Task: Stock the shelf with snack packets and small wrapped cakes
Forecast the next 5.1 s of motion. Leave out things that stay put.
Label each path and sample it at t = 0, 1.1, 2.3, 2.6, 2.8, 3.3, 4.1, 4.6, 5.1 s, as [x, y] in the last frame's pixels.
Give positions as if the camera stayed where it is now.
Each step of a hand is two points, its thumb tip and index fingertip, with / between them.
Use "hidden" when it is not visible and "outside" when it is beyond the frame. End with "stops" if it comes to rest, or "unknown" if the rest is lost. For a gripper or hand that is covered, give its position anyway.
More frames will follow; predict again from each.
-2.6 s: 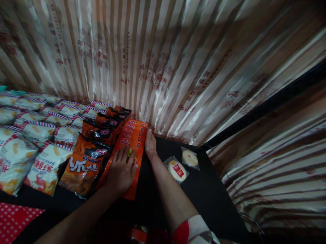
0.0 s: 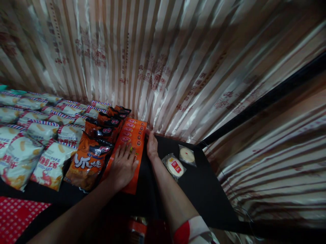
orange packet of snack sticks: hidden hidden hidden hidden hidden hidden outside [126, 235] [120, 238]
left hand: [136, 159]/[137, 149] [134, 160]/[133, 149] [133, 160]/[133, 149] [133, 161]/[132, 149] [133, 161]/[132, 149] [133, 161]/[132, 149] outside/[138, 241] outside/[124, 237] outside/[116, 238]

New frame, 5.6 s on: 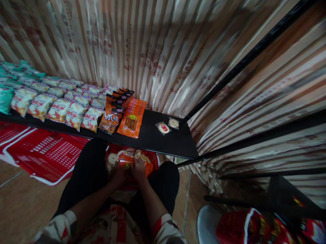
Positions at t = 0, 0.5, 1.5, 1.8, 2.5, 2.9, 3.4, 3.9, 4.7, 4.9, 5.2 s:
orange packet of snack sticks: [130, 164] [131, 164] [131, 163] [131, 162] [132, 165] [132, 163] [134, 161] [134, 156] [138, 153] [139, 155] [141, 157]
left hand: [127, 172]/[126, 165] [126, 172]/[125, 167] [122, 167]/[123, 160] [123, 163]/[124, 155] [122, 158]/[117, 152] [124, 158]/[124, 158] [126, 158]/[128, 161] [127, 152]/[127, 155] [131, 147]/[129, 145] [133, 148]/[130, 143] [135, 150]/[135, 147]
right hand: [132, 164]/[133, 158] [135, 163]/[134, 166] [130, 162]/[132, 163] [134, 158]/[134, 164] [140, 156]/[138, 163] [143, 156]/[139, 161] [146, 155]/[141, 159] [143, 155]/[139, 157] [142, 158]/[140, 153] stops

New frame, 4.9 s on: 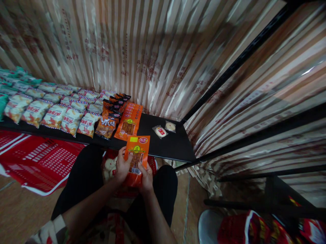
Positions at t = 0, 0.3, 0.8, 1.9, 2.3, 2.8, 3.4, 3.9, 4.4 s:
orange packet of snack sticks: [136, 160] [139, 162] [136, 160] [129, 158] [128, 157] [128, 157] [127, 148] [128, 143] [128, 138]
left hand: [130, 153]/[127, 148] [132, 154]/[132, 152] [130, 156]/[134, 154] [126, 157]/[126, 160] [126, 155]/[126, 156] [127, 151]/[126, 152] [123, 143]/[123, 139] [121, 140]/[118, 134] [123, 139]/[124, 135]
right hand: [139, 163]/[138, 157] [138, 164]/[138, 157] [131, 164]/[134, 154] [121, 170]/[124, 157] [137, 160]/[137, 157] unknown

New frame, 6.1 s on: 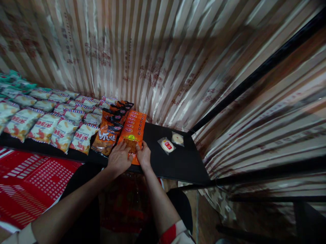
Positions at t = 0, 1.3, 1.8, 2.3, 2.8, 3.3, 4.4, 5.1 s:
left hand: [131, 154]/[130, 149] [135, 143]/[135, 136] [135, 143]/[135, 136] stops
right hand: [138, 145]/[140, 140] [138, 145]/[141, 140] [138, 147]/[141, 142] [140, 141]/[141, 135] [139, 141]/[141, 135] [139, 140]/[141, 134] stops

